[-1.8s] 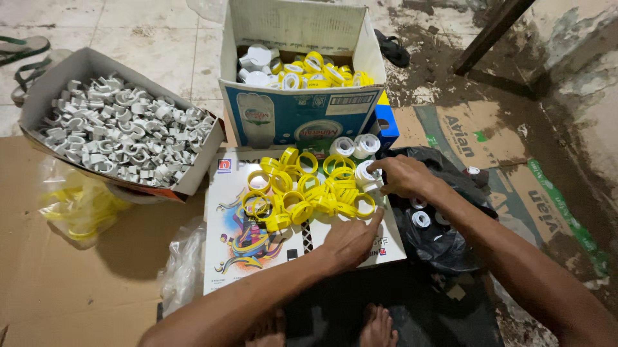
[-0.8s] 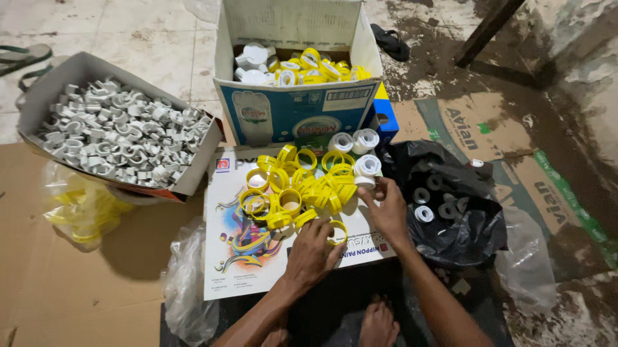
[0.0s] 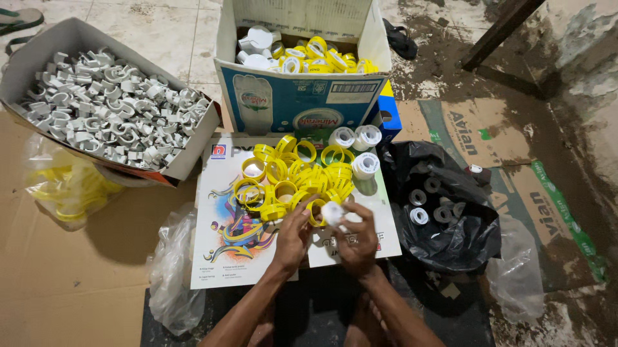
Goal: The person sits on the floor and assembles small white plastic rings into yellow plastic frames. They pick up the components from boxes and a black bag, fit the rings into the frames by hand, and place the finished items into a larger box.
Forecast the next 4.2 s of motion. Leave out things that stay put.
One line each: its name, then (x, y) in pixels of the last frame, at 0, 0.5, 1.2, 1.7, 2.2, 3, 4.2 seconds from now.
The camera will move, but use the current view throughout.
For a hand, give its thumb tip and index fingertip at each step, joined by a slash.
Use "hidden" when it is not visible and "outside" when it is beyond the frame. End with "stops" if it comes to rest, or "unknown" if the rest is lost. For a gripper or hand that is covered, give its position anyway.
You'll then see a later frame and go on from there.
white plastic spool ring: (333, 213) (320, 212) (318, 219) (319, 220) (328, 213) (328, 52) (328, 61)
yellow plastic ring frame: (318, 212) (316, 210) (318, 217) (318, 218) (325, 213) (328, 56) hidden
white plastic spool ring: (366, 164) (366, 164) (366, 164) (366, 164) (366, 164) (366, 164) (356, 187)
yellow plastic ring frame: hidden hidden hidden hidden hidden (297, 201) (322, 198)
left hand: (308, 212)/(319, 193) (326, 221)/(316, 196) (324, 217)/(321, 203) (329, 220)/(323, 206) (301, 210)/(318, 209) (323, 220)/(324, 214) (320, 205)/(316, 202)
right hand: (331, 226)/(340, 225) (322, 223)/(328, 220) (317, 229)/(323, 201) (318, 231)/(323, 204) (315, 223)/(331, 196) (316, 56)/(341, 34) (346, 193)/(365, 172)

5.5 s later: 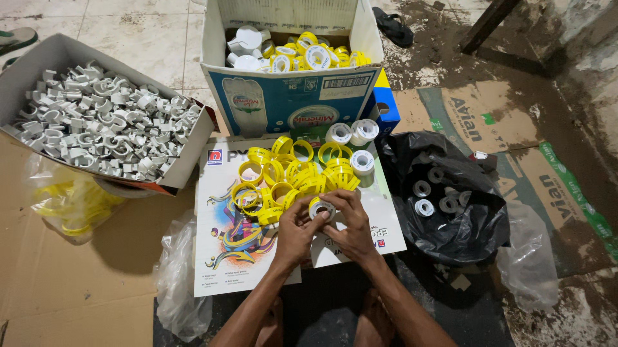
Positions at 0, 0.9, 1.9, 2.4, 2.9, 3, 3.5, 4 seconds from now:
white plastic spool ring: (323, 209) (319, 214) (337, 47) hidden hidden hidden hidden hidden
yellow plastic ring frame: (319, 207) (317, 212) (334, 50) hidden hidden hidden hidden hidden
white plastic spool ring: (362, 161) (362, 161) (362, 161) (362, 161) (361, 164) (361, 165) (357, 181) (328, 208)
yellow plastic ring frame: hidden hidden hidden hidden (340, 181) (338, 185) (323, 207) (322, 210)
left hand: (327, 213)/(320, 195) (324, 210)/(322, 197) (322, 211)/(327, 210) (331, 212)/(328, 204) (342, 199)/(342, 178) (336, 198)/(336, 182) (314, 202)/(316, 194) (317, 209)/(320, 190)
right hand: (318, 219)/(321, 195) (319, 223)/(319, 199) (335, 52)/(343, 34) (373, 121)/(376, 123) (358, 175)/(360, 167) (356, 176)/(361, 167) (354, 189)/(363, 172) (327, 220)/(326, 192)

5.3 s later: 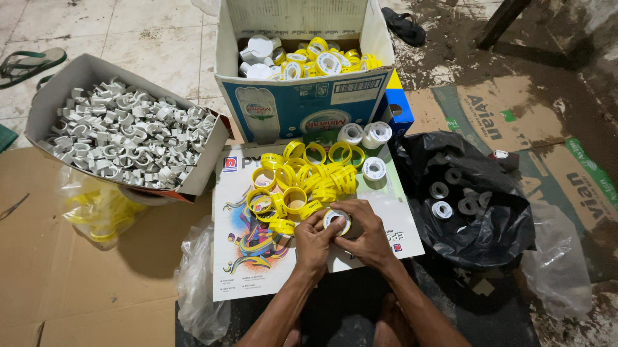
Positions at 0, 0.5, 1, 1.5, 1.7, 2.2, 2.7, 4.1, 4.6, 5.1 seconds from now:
white plastic spool ring: (336, 222) (336, 223) (349, 211) (365, 115) (358, 55) hidden hidden hidden hidden hidden
yellow plastic ring frame: (336, 223) (338, 224) (350, 212) (360, 115) (355, 57) hidden hidden hidden hidden hidden
white plastic spool ring: (374, 169) (374, 169) (374, 169) (374, 169) (374, 169) (374, 169) (374, 169) (373, 169) (348, 202) (340, 209)
left hand: (343, 217)/(335, 209) (343, 216)/(338, 208) (321, 211)/(335, 209) (338, 219)/(342, 216) (340, 218)/(342, 217) (340, 220)/(343, 218) (339, 219)/(341, 213) (334, 211)/(336, 206) (334, 211)/(337, 202) (344, 214)/(339, 203)
right hand: (332, 233)/(332, 205) (331, 234)/(331, 205) (336, 224)/(348, 194) (354, 126)/(366, 97) (351, 67)/(360, 40) (382, 71)/(378, 60) (345, 204)/(350, 180) (366, 180)/(377, 156) (346, 216)/(352, 182) (339, 224)/(339, 192)

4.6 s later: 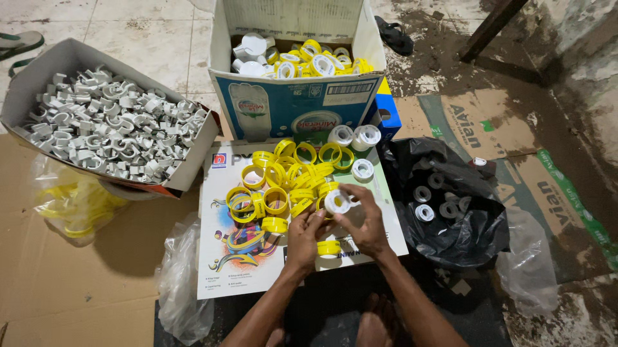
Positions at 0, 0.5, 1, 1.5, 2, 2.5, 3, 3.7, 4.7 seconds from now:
white plastic spool ring: (338, 201) (330, 208) (327, 218) (331, 215) (344, 184) (350, 57) hidden hidden hidden
yellow plastic ring frame: (326, 205) (327, 208) (326, 216) (330, 213) (337, 185) (349, 61) hidden hidden hidden
white plastic spool ring: (363, 170) (363, 170) (363, 170) (363, 170) (363, 170) (363, 170) (363, 170) (361, 170) (329, 213)
yellow plastic ring frame: (329, 249) (329, 249) (336, 253) (352, 265) (611, 313) stops
left hand: (323, 210)/(326, 201) (333, 213)/(328, 202) (337, 216)/(327, 202) (334, 212)/(328, 205) (325, 216)/(329, 212) (331, 220)/(333, 217) (333, 221)/(335, 219) (333, 219)/(332, 209) (335, 215)/(329, 203)
right hand: (335, 215)/(342, 183) (328, 223)/(329, 191) (332, 229)/(321, 201) (332, 223)/(329, 196) (343, 191)/(345, 172) (338, 57)/(352, 43) (351, 63)/(355, 56) (355, 178)/(364, 153) (327, 224)/(329, 200)

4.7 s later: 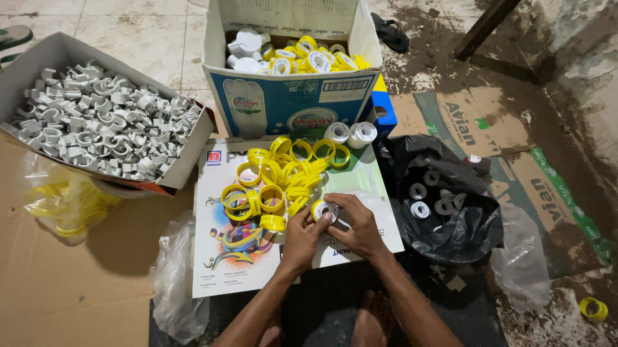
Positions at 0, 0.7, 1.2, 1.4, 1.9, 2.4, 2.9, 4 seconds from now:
white plastic spool ring: (324, 211) (325, 219) (325, 217) (326, 218) (268, 222) (191, 236) (235, 202) (260, 32)
yellow plastic ring frame: (319, 210) (322, 216) (323, 215) (324, 215) (268, 224) (193, 235) (237, 202) (260, 36)
yellow plastic ring frame: (593, 308) (593, 308) (593, 308) (593, 308) (566, 239) (555, 212) (549, 197) (314, 205)
left hand: (331, 213)/(325, 201) (336, 217)/(329, 205) (334, 215)/(330, 206) (332, 217)/(330, 205) (276, 222)/(272, 212) (196, 231)/(192, 221) (240, 201)/(240, 190) (277, 46)/(251, 20)
right hand: (323, 222)/(325, 198) (326, 230)/(325, 205) (326, 229)/(325, 202) (326, 236)/(330, 204) (523, 234)/(525, 224) (483, 172)/(485, 172) (536, 202)/(534, 195) (306, 211)/(322, 209)

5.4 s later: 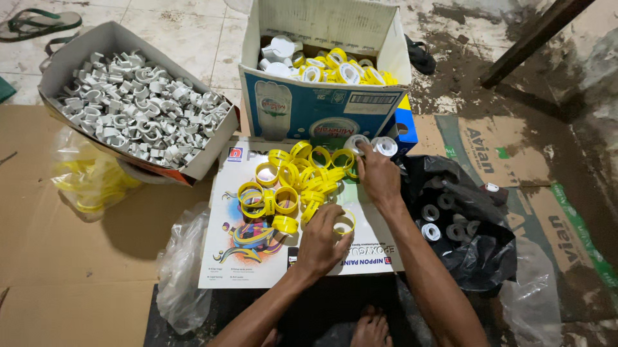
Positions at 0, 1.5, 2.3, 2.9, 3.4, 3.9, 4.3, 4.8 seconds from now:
yellow plastic ring frame: (343, 224) (337, 214) (344, 218) (341, 216) (357, 169) (320, 61) hidden hidden
white plastic spool ring: (357, 145) (341, 216) (344, 222) (341, 220) (365, 169) (332, 66) (348, 74) (348, 74)
left hand: (349, 232)/(344, 216) (340, 212)/(338, 198) (343, 223)/(345, 204) (338, 219)/(339, 206) (349, 224)/(350, 216) (344, 226)/(346, 223) (343, 226)/(342, 208) (331, 215)/(309, 185)
right hand: (360, 157)/(358, 144) (338, 229)/(346, 204) (348, 217)/(347, 208) (346, 218)/(344, 204) (352, 176)/(369, 156) (323, 75)/(335, 47) (366, 149)/(368, 145) (356, 189)/(361, 186)

